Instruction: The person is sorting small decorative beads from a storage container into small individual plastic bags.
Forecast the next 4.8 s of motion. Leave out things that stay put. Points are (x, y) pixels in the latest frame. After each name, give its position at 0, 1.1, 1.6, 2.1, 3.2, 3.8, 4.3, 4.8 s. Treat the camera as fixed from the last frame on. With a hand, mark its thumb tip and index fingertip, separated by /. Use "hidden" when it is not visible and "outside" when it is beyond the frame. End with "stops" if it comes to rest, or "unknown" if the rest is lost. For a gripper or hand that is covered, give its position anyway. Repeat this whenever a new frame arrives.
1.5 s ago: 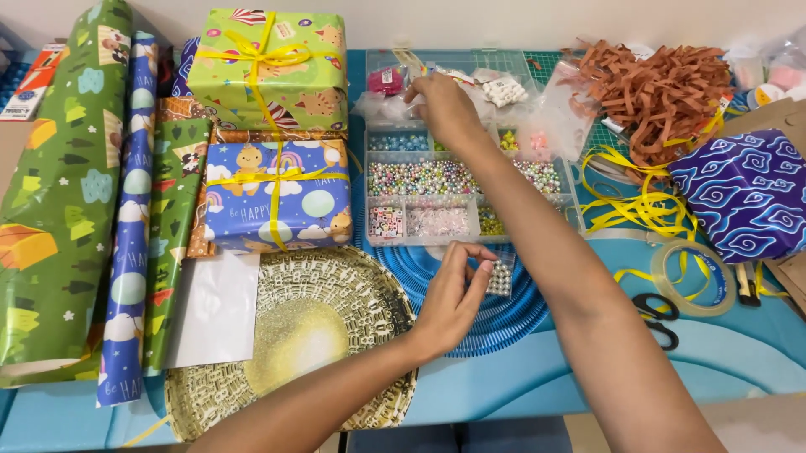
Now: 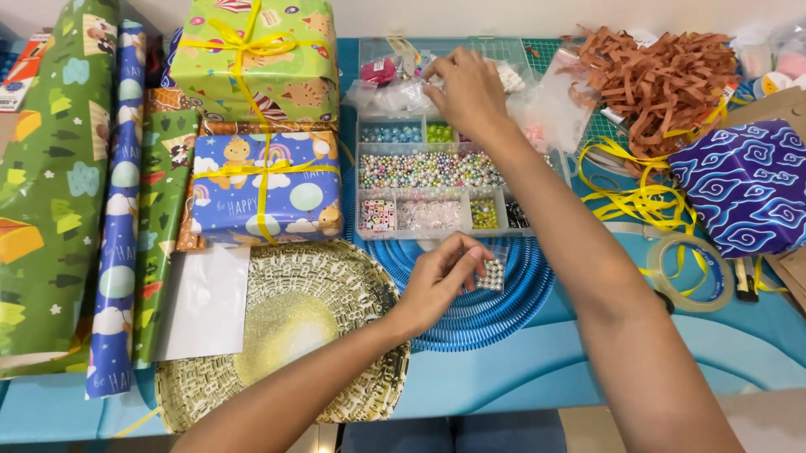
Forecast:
small clear plastic bag: hidden (475, 204) (475, 243) (482, 230) (496, 237) (496, 236) (500, 237) (494, 233)
left hand: (477, 252)/(488, 260) (488, 203)/(474, 189) (500, 215)/(484, 216) (488, 213)/(478, 217) (502, 226)/(490, 215) (500, 229)/(490, 218) (500, 228)/(489, 220) (499, 229)/(500, 221)
right hand: (424, 91)/(425, 76) (490, 214)/(487, 206) (474, 263)/(478, 226) (496, 226)/(490, 219) (504, 222)/(493, 225) (503, 225)/(494, 226) (493, 238)/(499, 217) (498, 230)/(517, 218)

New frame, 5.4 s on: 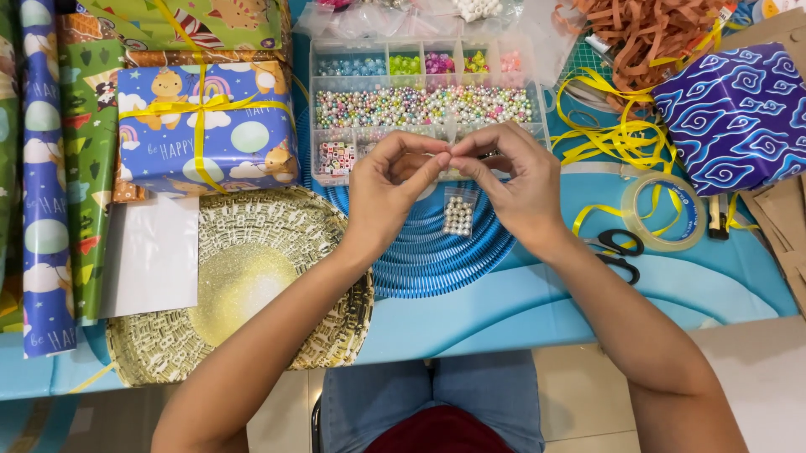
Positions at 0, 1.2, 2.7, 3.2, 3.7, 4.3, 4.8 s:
small clear plastic bag: (445, 166) (441, 169) (444, 174) (434, 165) (461, 194) (448, 193) (452, 196)
left hand: (450, 157)/(445, 141) (446, 163)/(402, 150) (441, 172)/(416, 165) (433, 151)/(437, 146) (468, 184)/(481, 184) (455, 176)/(471, 174) (463, 182)/(473, 177)
right hand: (453, 154)/(457, 148) (444, 178)/(449, 152) (451, 165)/(459, 165) (455, 161)/(453, 155) (472, 161)/(469, 165) (459, 188)/(462, 178) (468, 180)/(457, 183)

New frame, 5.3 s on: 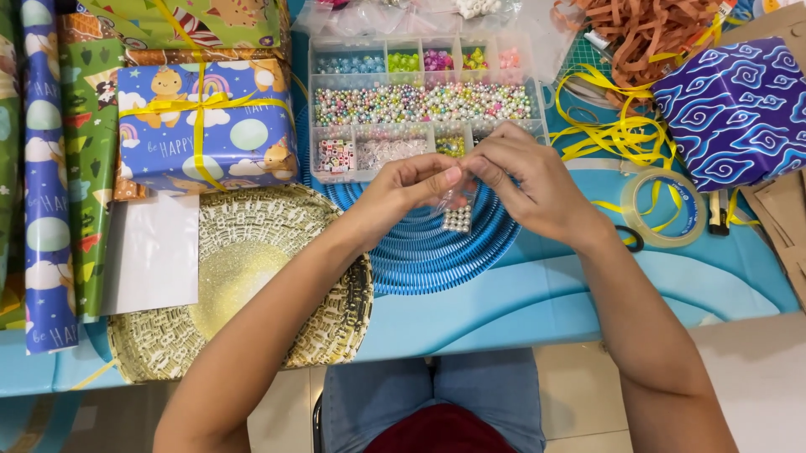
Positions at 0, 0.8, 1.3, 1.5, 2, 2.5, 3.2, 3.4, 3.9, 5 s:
small clear plastic bag: (457, 190) (448, 196) (460, 191) (467, 201) (443, 202) stops
pinch of green beads: hidden hidden hidden hidden hidden hidden hidden hidden (401, 59) (459, 163)
left hand: (462, 173)/(474, 172) (451, 159)/(479, 190) (458, 168)/(483, 169) (468, 180)/(491, 181) (436, 178)/(468, 180) stops
right hand: (475, 158)/(463, 179) (460, 166)/(461, 187) (471, 156)/(467, 178) (516, 103)/(507, 106) (493, 121)/(500, 113) (414, 41)/(395, 41) (394, 66)/(400, 63) (396, 64)/(399, 53) (394, 52)/(397, 53) (465, 162)/(459, 150)

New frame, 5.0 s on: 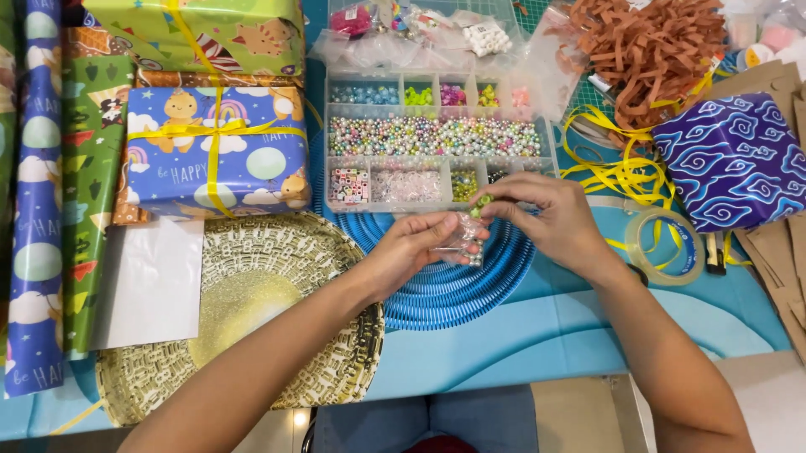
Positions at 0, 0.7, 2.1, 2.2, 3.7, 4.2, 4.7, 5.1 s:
pinch of green beads: (480, 205) (464, 234) (466, 240) (466, 241) stops
round green bead: hidden (450, 338) (484, 215) (478, 218) hidden hidden hidden hidden
left hand: (456, 217)/(482, 223) (459, 218)/(486, 228) (461, 225)/(486, 226) (462, 228)/(486, 228) (471, 244)/(489, 229) stops
right hand: (486, 205)/(480, 193) (487, 209)/(482, 205) (478, 223)/(484, 182) (468, 230)/(478, 192) (474, 227)/(473, 226) (434, 87)/(422, 92) (410, 103)/(412, 95) (426, 70)/(416, 82)

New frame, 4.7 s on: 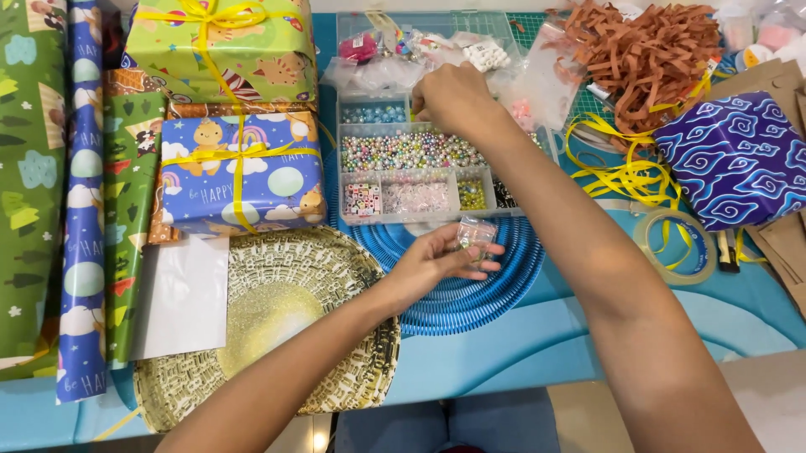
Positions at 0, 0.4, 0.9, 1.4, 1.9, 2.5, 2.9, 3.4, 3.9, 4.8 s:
small clear plastic bag: (475, 240) (475, 240) (475, 238) (476, 238) (468, 244) (467, 251) (469, 254) (469, 257) (465, 248) (480, 250)
pinch of green beads: (472, 253) (473, 253) (473, 251) (472, 250) (456, 254) (455, 261) (458, 264) hidden hidden hidden
pinch of green beads: hidden hidden hidden hidden (447, 125) (486, 231) (485, 238) (469, 255) hidden hidden
left hand: (479, 250)/(494, 236) (480, 251)/(494, 240) (482, 252)/(497, 238) (482, 252)/(494, 241) (489, 256)/(483, 243) (495, 263)/(483, 254) (491, 260)/(480, 267) (495, 262)/(482, 269) (487, 252)/(486, 239) (478, 237)/(495, 229)
right hand: (418, 121)/(419, 114) (432, 91)/(423, 102) (448, 105)/(427, 110) (432, 111)/(426, 109) (447, 139)/(445, 125) (494, 241)/(486, 221) (491, 243)/(483, 227) (487, 239)/(486, 219) (474, 245)/(477, 231) (486, 233)/(487, 223)

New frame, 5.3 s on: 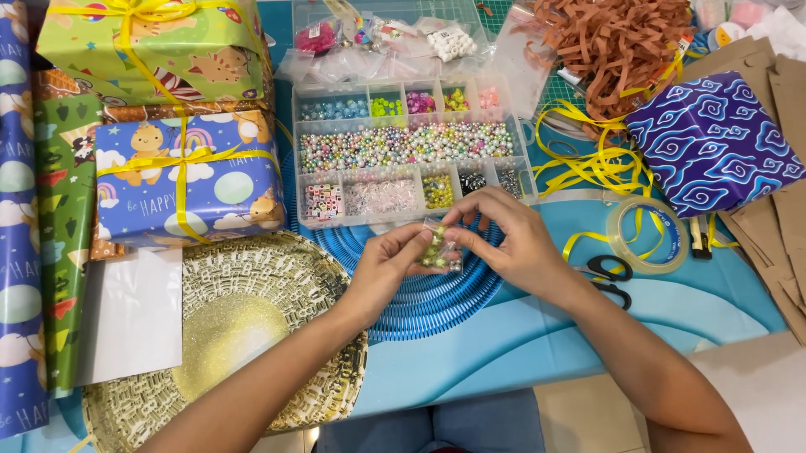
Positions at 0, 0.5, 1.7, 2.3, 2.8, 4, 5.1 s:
small clear plastic bag: (438, 248) (440, 248) (442, 246) (442, 249) (446, 238) (440, 272) (440, 272)
left hand: (433, 233)/(448, 229) (436, 229)/(448, 225) (440, 235)/(452, 225) (446, 246)/(450, 238) (456, 261)/(447, 239) (417, 233)/(417, 227) (429, 227)/(409, 209)
right hand: (448, 231)/(448, 221) (445, 245)/(444, 223) (451, 233)/(449, 225) (446, 236)/(449, 232) (459, 218)/(453, 214) (436, 93)/(425, 89) (437, 176)/(432, 167)

